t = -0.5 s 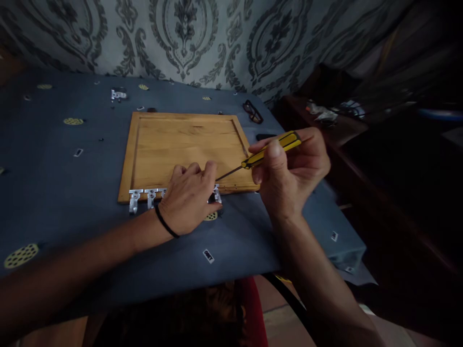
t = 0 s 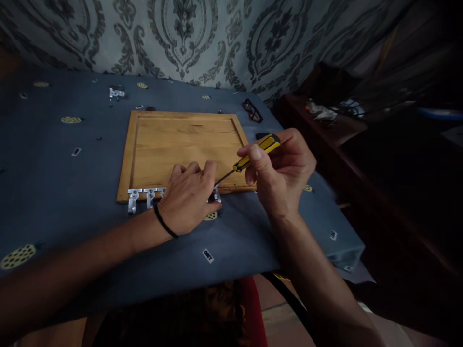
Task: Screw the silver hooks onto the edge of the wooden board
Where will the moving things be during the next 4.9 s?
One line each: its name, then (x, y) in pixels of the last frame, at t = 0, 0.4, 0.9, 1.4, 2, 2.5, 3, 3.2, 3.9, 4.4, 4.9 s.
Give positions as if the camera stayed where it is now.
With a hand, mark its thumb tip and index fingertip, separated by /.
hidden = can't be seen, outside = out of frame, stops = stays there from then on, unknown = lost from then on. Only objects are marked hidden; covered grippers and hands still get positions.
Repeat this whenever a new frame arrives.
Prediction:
right hand: (250, 146)/(262, 153) (247, 152)/(244, 147) (247, 155)/(245, 144) (254, 149)/(253, 148) (243, 153)/(241, 143) (236, 160)/(262, 159) (242, 150)/(263, 155) (235, 154)/(260, 156) (232, 162)/(240, 160) (253, 145)/(268, 156) (239, 152)/(257, 160)

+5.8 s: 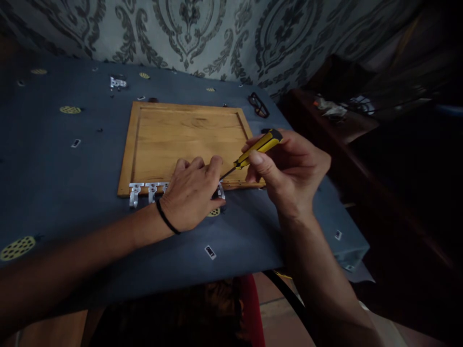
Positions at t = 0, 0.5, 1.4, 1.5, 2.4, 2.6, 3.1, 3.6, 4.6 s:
yellow and black screwdriver: (251, 153) (267, 150) (253, 154) (253, 154) (265, 150) (258, 152) (253, 153) (251, 154) (259, 152)
right hand: (242, 155)/(250, 150) (270, 136)/(289, 151) (236, 154)/(262, 152) (238, 154)/(259, 150) (266, 137)/(283, 152) (251, 142)/(272, 155) (236, 151)/(267, 156) (239, 157)/(239, 149) (246, 146)/(261, 156)

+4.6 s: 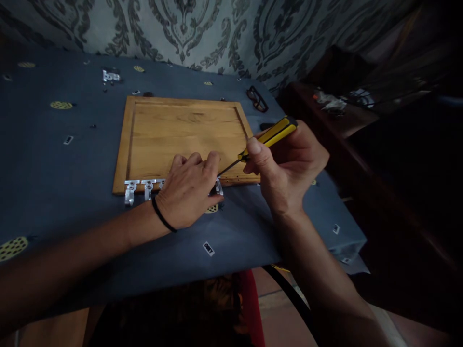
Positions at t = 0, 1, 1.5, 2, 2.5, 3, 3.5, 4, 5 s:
yellow and black screwdriver: (257, 146) (252, 149) (254, 148) (258, 145) (250, 148) (246, 148) (242, 147) (237, 147) (248, 147)
left hand: (217, 194)/(217, 165) (217, 194)/(216, 166) (217, 194)/(216, 167) (217, 194)/(217, 165) (217, 193)/(216, 168) (218, 194)/(216, 167) (218, 189)/(211, 158) (100, 113)/(104, 109) (83, 128)/(88, 130)
right hand: (244, 138)/(259, 150) (231, 150)/(249, 153) (238, 143)/(258, 153) (242, 136)/(263, 151) (226, 147)/(250, 152) (225, 150)/(243, 152) (225, 149)/(245, 152) (220, 143)/(234, 150) (230, 146)/(248, 151)

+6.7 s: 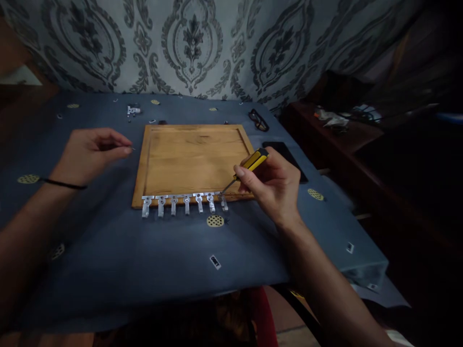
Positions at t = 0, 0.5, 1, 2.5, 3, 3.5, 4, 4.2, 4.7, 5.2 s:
small dark screw: (132, 148) (220, 185) (221, 188) hidden (223, 190) (223, 190) (217, 186) (218, 186) (225, 188) (230, 192)
left hand: (131, 149)/(130, 145) (218, 187)/(219, 190) (217, 191)/(219, 193) (224, 193)/(223, 201) (219, 194)/(220, 196) (220, 192)/(220, 196) (220, 211)/(213, 193) (223, 214)/(214, 196) (225, 210)/(218, 196) (227, 211)/(215, 197)

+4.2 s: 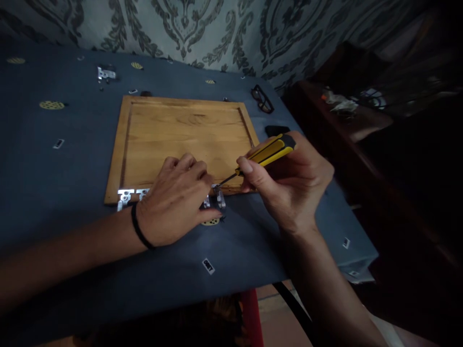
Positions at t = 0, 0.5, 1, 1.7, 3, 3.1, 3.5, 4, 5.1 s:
yellow and black screwdriver: (256, 161) (261, 163) (266, 164) (324, 225) (273, 217) (272, 218) (286, 221) stops
left hand: (218, 212)/(208, 190) (221, 207)/(213, 190) (223, 208)/(210, 191) (219, 207)/(209, 198) (220, 207)/(208, 197) (220, 208)/(208, 196) (220, 206)/(208, 194) (219, 207)/(209, 194) (222, 203)/(210, 194)
right hand: (226, 166)/(251, 169) (232, 165)/(252, 172) (231, 168)/(255, 174) (312, 212)/(312, 209) (273, 218)/(271, 213) (269, 218)/(267, 215) (227, 224)/(223, 222) (234, 219)/(229, 225) (211, 189)/(222, 197)

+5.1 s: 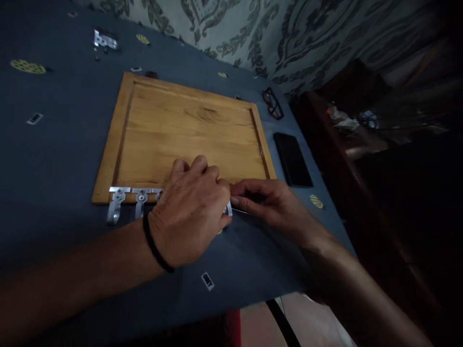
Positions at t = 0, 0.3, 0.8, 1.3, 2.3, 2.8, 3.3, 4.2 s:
yellow and black screwdriver: (247, 214) (247, 214) (247, 214) (247, 214) (247, 214) (296, 242) hidden hidden
right hand: (223, 199)/(230, 206) (221, 201)/(231, 207) (220, 203)/(233, 206) (218, 202)/(235, 205) (276, 234)/(274, 208) (297, 248)/(291, 237) unknown

